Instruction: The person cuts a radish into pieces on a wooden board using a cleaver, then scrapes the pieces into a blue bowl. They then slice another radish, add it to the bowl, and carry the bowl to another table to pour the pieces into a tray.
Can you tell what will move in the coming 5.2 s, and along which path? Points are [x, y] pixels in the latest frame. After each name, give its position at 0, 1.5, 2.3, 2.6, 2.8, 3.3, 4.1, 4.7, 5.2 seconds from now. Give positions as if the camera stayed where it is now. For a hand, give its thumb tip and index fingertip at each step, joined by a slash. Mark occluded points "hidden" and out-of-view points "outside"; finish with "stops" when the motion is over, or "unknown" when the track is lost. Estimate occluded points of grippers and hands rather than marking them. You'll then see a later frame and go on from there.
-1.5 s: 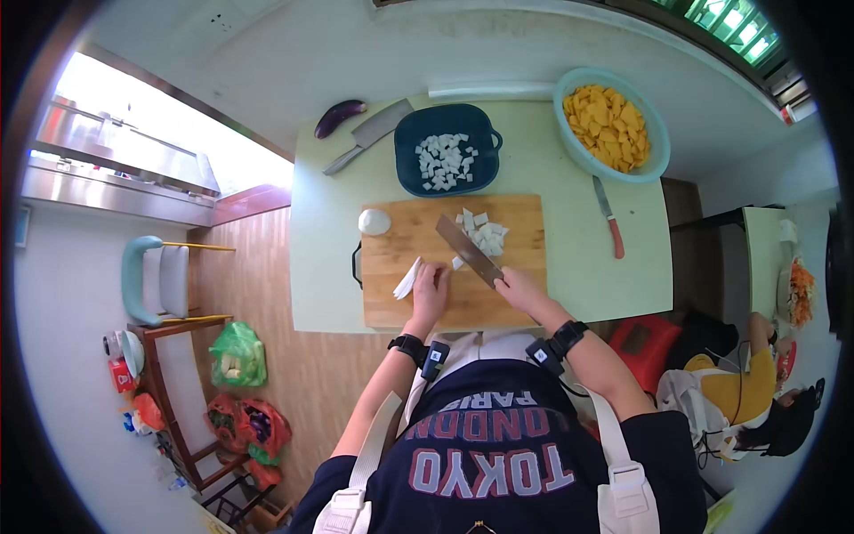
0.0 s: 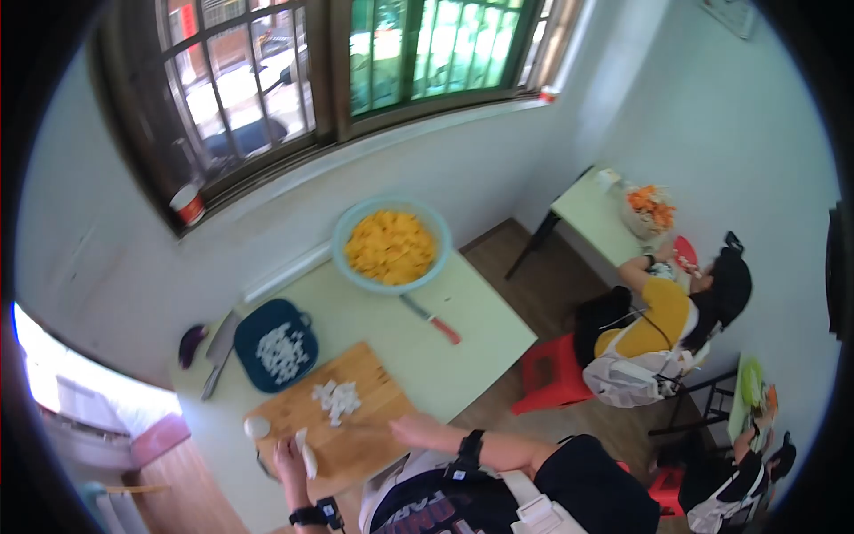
steel cleaver: [367, 427] [353, 423] [354, 423] [354, 426] [355, 425] [334, 414] [347, 432] [335, 416] [348, 437]
white radish strip: [303, 445] [332, 427] stops
left hand: [291, 442]/[291, 442] [336, 441]/[329, 439] [337, 441]/[330, 440] [337, 441]/[330, 440] [337, 441]/[330, 440] [334, 442]/[330, 442] [336, 443]/[330, 433] [337, 442]/[332, 437] [336, 442]/[332, 439]
right hand: [392, 435]/[396, 430] [398, 431]/[397, 427] [385, 430]/[388, 427] [388, 433]/[389, 430] [386, 433]/[387, 429] [371, 425]/[374, 420] [386, 441]/[387, 436] [364, 424]/[370, 425] [378, 440]/[380, 438]

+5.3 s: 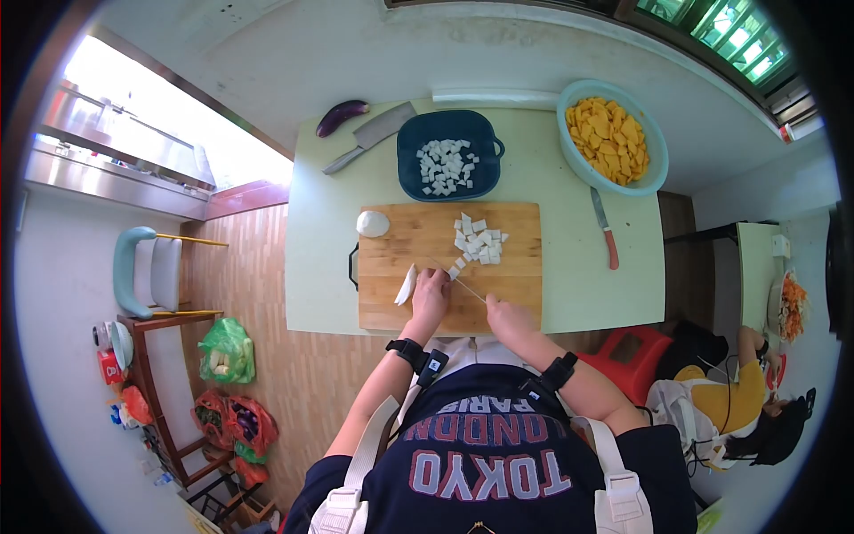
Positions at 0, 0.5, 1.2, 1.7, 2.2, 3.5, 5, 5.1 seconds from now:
steel cleaver: [467, 287] [456, 277] [470, 265] [457, 279] [461, 259] [487, 273] [459, 275] [458, 274]
white radish strip: [408, 283] [408, 283] [408, 283] [408, 283] hidden [446, 267] stops
right hand: [494, 310]/[496, 307] [483, 303]/[485, 297] [498, 298]/[505, 297] [492, 312]/[493, 308] [484, 285]/[489, 284] [513, 300]/[520, 297] [496, 296]/[496, 292] [495, 295]/[494, 291]

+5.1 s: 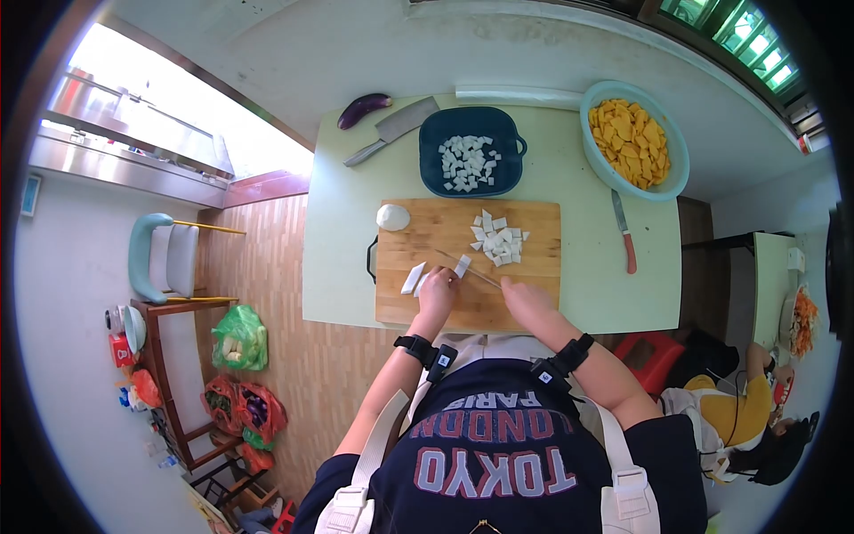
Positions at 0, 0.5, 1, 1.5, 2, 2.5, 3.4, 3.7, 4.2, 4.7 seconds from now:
steel cleaver: [476, 271] [483, 251] [477, 268] [467, 264] [475, 248] [470, 274] [463, 265] [463, 277] [497, 260] [477, 265]
white radish strip: [412, 278] [412, 278] [412, 278] [412, 278] [412, 278] [412, 278] [417, 276] [418, 275] [462, 262] [465, 263]
left hand: [457, 281]/[453, 279] [457, 282]/[454, 280] [459, 273]/[457, 271] [459, 273]/[457, 271] [459, 274]/[457, 271] [457, 274]/[457, 270] [416, 277]/[409, 274] [416, 281]/[408, 280] [459, 270]/[455, 264] [453, 277]/[452, 270]
right hand: [512, 294]/[512, 290] [505, 279]/[508, 282] [506, 303]/[507, 288] [496, 297]/[498, 291] [500, 277]/[500, 274] [492, 300]/[495, 295] [494, 294]/[498, 289] [497, 300]/[500, 297] [523, 295]/[528, 292] [508, 301]/[511, 296]

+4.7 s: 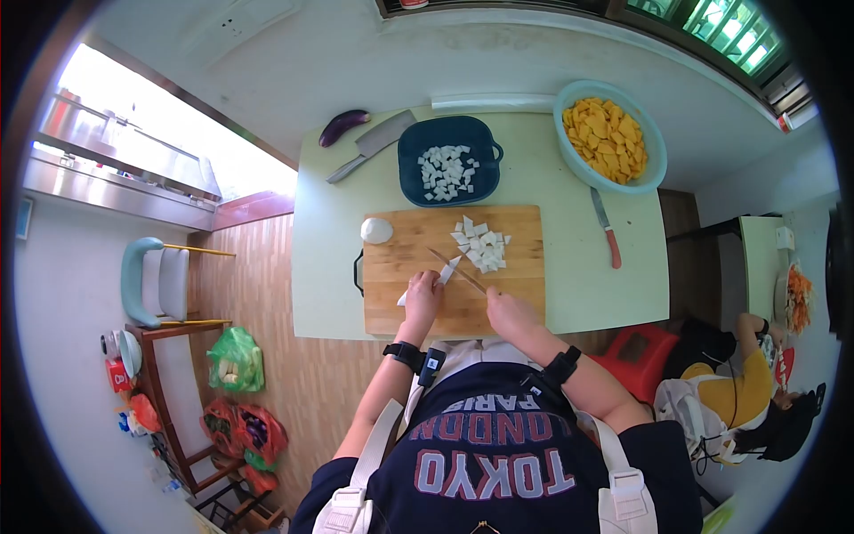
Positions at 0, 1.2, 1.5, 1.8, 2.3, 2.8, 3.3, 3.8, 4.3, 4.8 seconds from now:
steel cleaver: [460, 271] [457, 276] [448, 269] [457, 276] [457, 253] [442, 276] [429, 268] [449, 262] [451, 286] [441, 282]
right hand: [493, 304]/[496, 299] [484, 292]/[486, 289] [486, 294]/[486, 291] [484, 289]/[485, 288] [481, 278]/[484, 280] [481, 301]/[483, 298] [466, 293]/[469, 289] [478, 288]/[485, 287] [481, 306]/[483, 303] [467, 301]/[469, 295]

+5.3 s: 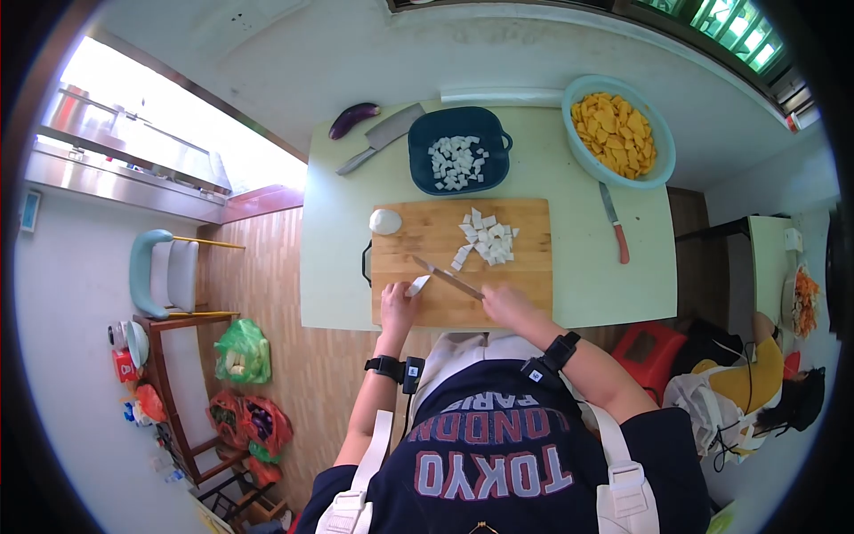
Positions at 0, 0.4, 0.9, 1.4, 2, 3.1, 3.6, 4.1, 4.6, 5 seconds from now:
steel cleaver: [448, 279] [481, 269] [471, 275] [459, 256] [468, 279] [465, 284] [444, 274] [463, 252] [546, 252] [510, 245]
short white radish strip: [418, 284] [445, 271] [453, 268] [452, 270] [451, 269] [448, 272] [448, 271] [452, 268] hidden hidden
left hand: [416, 295]/[409, 287] [443, 283]/[438, 274] [445, 280]/[444, 278] [445, 277]/[445, 277] [444, 279]/[444, 278] [441, 280]/[439, 276] [441, 281]/[442, 277] [448, 278]/[444, 270] [478, 233]/[463, 210] [495, 238]/[480, 211]
right hand: [486, 300]/[489, 297] [512, 297]/[518, 297] [510, 305]/[511, 300] [498, 282]/[496, 275] [499, 298]/[500, 295] [495, 301]/[496, 297] [484, 295]/[485, 291] [491, 278]/[497, 276] [554, 281]/[552, 291] [515, 276]/[516, 286]

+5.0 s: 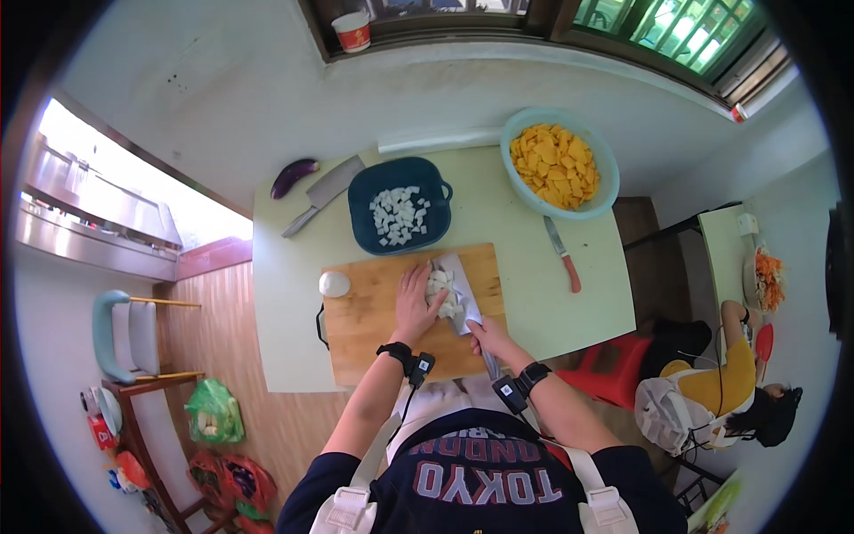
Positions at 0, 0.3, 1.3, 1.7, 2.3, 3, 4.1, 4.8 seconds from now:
steel cleaver: [460, 294] [437, 291] [433, 218] [432, 217] [482, 243] [495, 282] [452, 328] [434, 344]
round white radish chunk: [334, 284] [334, 284] [334, 284] [334, 284] [334, 284] [371, 300] [415, 331] [406, 330]
pile of diced white radish: [444, 292] [438, 295] [427, 203] [401, 214] stops
left hand: [445, 292]/[427, 267] [455, 302]/[432, 279] [417, 189]/[415, 175] [412, 191]/[409, 175] [409, 251]/[407, 240] [382, 310]/[362, 292] [412, 332]/[401, 325] [406, 336]/[400, 332]
right hand: [469, 323]/[471, 332] [452, 328]/[454, 337] [435, 233]/[436, 239] [445, 246]/[445, 249] [495, 283]/[493, 282] [503, 316]/[503, 319] [489, 348]/[485, 336] [464, 363]/[460, 351]

